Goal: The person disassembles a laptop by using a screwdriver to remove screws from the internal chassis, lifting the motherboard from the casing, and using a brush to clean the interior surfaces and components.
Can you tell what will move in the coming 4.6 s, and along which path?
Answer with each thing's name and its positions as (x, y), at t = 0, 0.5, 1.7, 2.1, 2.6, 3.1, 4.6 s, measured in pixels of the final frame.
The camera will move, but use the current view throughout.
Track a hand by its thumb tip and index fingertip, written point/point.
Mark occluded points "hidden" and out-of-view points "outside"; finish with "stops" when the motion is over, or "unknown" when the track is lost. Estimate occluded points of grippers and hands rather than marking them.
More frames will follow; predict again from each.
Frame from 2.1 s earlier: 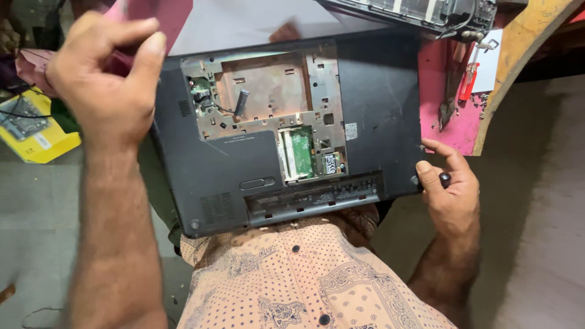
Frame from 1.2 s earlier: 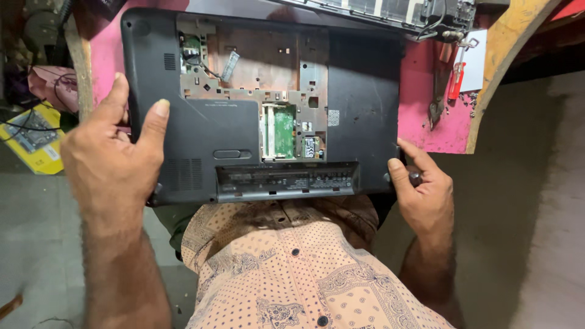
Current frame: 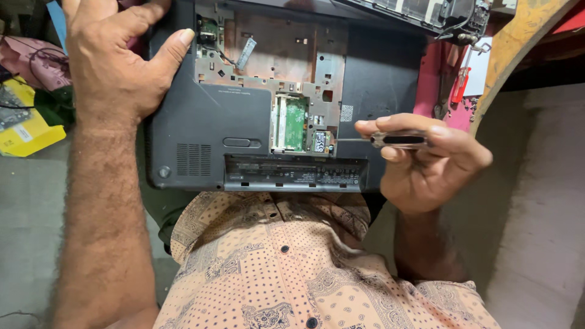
black laptop bottom case: (282, 99) (282, 102) (274, 104) (274, 101) (269, 103) (266, 103) (262, 101)
black-handled screwdriver: (388, 140) (376, 137) (345, 142) (339, 140) (336, 139) (334, 137) (367, 143)
left hand: (174, 53)/(160, 12) (176, 48)/(162, 19) (172, 36)/(150, 5) (168, 34)/(148, 4) (162, 30)/outside (154, 29)/outside (158, 36)/outside
right hand: (397, 146)/(445, 129) (377, 148)/(417, 132) (355, 167)/(358, 128) (357, 164)/(352, 133) (349, 168)/(334, 140) (357, 161)/(350, 135) (367, 154)/(375, 117)

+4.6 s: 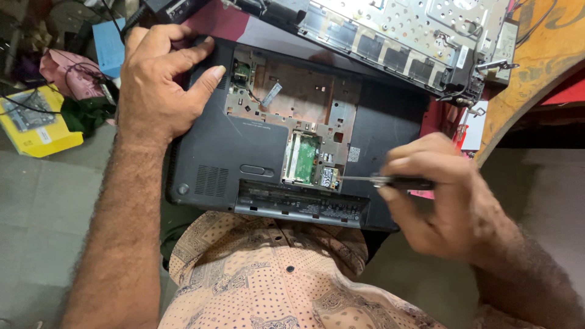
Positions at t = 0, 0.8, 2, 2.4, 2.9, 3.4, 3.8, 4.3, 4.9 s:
black-handled screwdriver: (388, 181) hidden hidden (365, 185) (411, 194) (514, 168) (507, 138) (537, 170) (441, 207)
small wireless card: (329, 177) (328, 180) (326, 179) (327, 180) (361, 180) (489, 137) (489, 114) (480, 110) (480, 110)
left hand: (219, 76)/(208, 47) (216, 80)/(205, 53) (211, 81)/(202, 53) (213, 81)/(202, 54) (207, 86)/(203, 57) (218, 75)/(211, 42) (220, 69)/(211, 36) (217, 72)/(208, 39) (214, 78)/(209, 47)
right hand: (387, 190)/(398, 161) (351, 178)/(335, 169) (335, 199)/(341, 160) (336, 196)/(346, 153) (369, 192)/(402, 158) (479, 150)/(538, 138) (478, 126)/(526, 109) (515, 144)/(558, 139) (420, 189)/(432, 180)

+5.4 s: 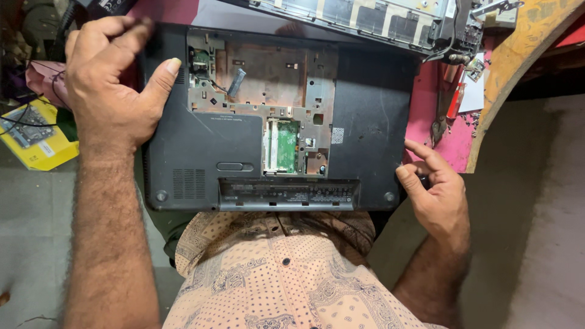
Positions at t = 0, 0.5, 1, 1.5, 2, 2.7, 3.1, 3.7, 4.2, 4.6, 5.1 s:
black laptop bottom case: (276, 121) (278, 119) (293, 133) (291, 141) (287, 123) (314, 127) (327, 142) (328, 152) (313, 148) (297, 131) (295, 135)
black-handled screwdriver: (423, 180) (424, 182) (438, 197) (443, 208) (462, 185) (469, 179) (474, 185) (480, 192) (470, 189) (458, 174) (457, 177)
left hand: (173, 72)/(147, 34) (190, 83)/(116, 49) (197, 110)/(139, 81) (175, 126)/(133, 97) (103, 128)/(2, 70) (118, 136)/(65, 86) (149, 152)/(122, 102) (183, 168)/(157, 117) (172, 171)/(143, 121) (167, 152)/(118, 104) (163, 156)/(117, 107)
right hand: (399, 170)/(407, 142) (400, 173)/(408, 144) (411, 190)/(426, 158) (413, 203)/(434, 171) (431, 181)/(456, 149) (440, 171)/(461, 140) (445, 177)/(459, 151) (458, 181)/(466, 160) (447, 179)/(454, 157) (430, 163)/(439, 142) (429, 166)/(438, 145)

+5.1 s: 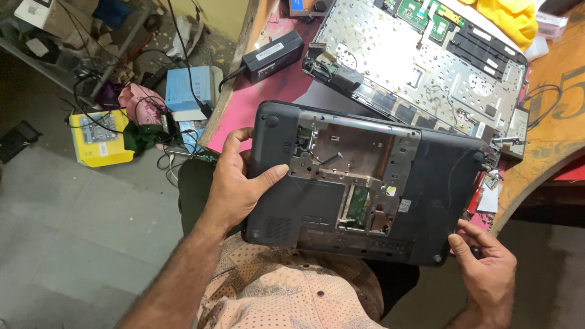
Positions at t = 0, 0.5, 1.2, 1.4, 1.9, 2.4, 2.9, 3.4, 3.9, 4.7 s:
black laptop bottom case: (359, 183) (360, 184) (352, 182) (354, 183) (347, 188) (342, 189) (339, 193) (344, 191) (347, 190) (348, 196)
black-handled screwdriver: (475, 251) (474, 253) (468, 242) hidden hidden hidden hidden (479, 248) (463, 247) (471, 247)
left hand: (284, 169)/(262, 133) (280, 171)/(257, 133) (279, 172)/(257, 138) (280, 173)/(257, 138) (278, 175)/(256, 141) (278, 180)/(257, 145) (279, 180)/(260, 147) (279, 179)/(260, 144) stops
right hand: (453, 237)/(461, 222) (452, 241)/(460, 225) (442, 225)/(453, 213) (415, 194)/(437, 179) (316, 170)/(319, 163) (292, 140)/(297, 133) (423, 188)/(432, 186) (453, 225)/(472, 221) (446, 233)/(448, 221) (453, 235)/(455, 222)

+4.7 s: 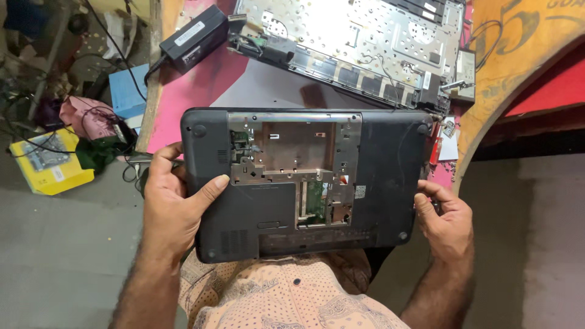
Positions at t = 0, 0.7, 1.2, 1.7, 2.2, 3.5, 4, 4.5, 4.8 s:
black laptop bottom case: (306, 183) (313, 186) (323, 188) (324, 190) (321, 191) (313, 172) (316, 151) (310, 142) (305, 187)
black-handled screwdriver: (435, 206) (436, 207) hidden hidden hidden (438, 201) (453, 195) (465, 186) hidden
left hand: (224, 179)/(195, 143) (226, 184)/(200, 147) (226, 204)/(202, 160) (225, 211)/(202, 168) (219, 210)/(199, 168) (206, 183)/(179, 138) (201, 166)/(163, 114) (185, 160)/(158, 112) (159, 174)/(170, 147)
right hand: (417, 198)/(417, 184) (416, 197)/(416, 184) (421, 195)/(420, 186) (422, 194)/(419, 185) (423, 196)/(421, 188) (419, 194)/(425, 180) (426, 185)/(438, 170) (431, 177)/(446, 174) (419, 175)/(433, 172)

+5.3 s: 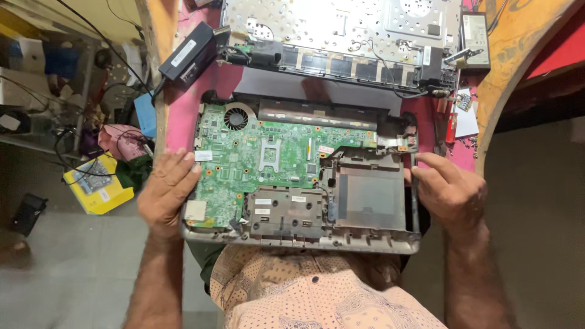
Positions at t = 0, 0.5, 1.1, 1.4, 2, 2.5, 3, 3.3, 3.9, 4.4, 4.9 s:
black laptop bottom case: (303, 174) (308, 171) (305, 175) (298, 175) (296, 177) (290, 179) (292, 179) (298, 179) (297, 177) stops
black-handled screwdriver: hidden hidden hidden (388, 155) (394, 160) (394, 158) (395, 157) (399, 158) (406, 157) (411, 166) hidden
green motherboard with fan: (265, 155) (272, 157) (271, 160) (272, 159) (276, 162) (278, 163) (279, 164) (283, 164) (288, 163) (284, 165) (277, 159)
left hand: (196, 183)/(200, 167) (200, 180)/(205, 162) (196, 112)/(197, 96) (197, 113)/(203, 93) (196, 116)/(202, 95) (190, 117)/(191, 94) (197, 117)/(190, 93) (210, 120)/(204, 100) (208, 123)/(205, 103) (203, 127)/(205, 104) (196, 123)/(200, 101)
right hand: (409, 167)/(419, 168) (402, 149)/(402, 137) (368, 152)/(378, 130) (368, 151)/(378, 134) (368, 157)/(374, 129) (370, 153)/(378, 138) (374, 156)/(383, 137) (377, 153)/(385, 133) (384, 153)/(395, 131) (383, 164)/(396, 138) (289, 202)/(282, 112)

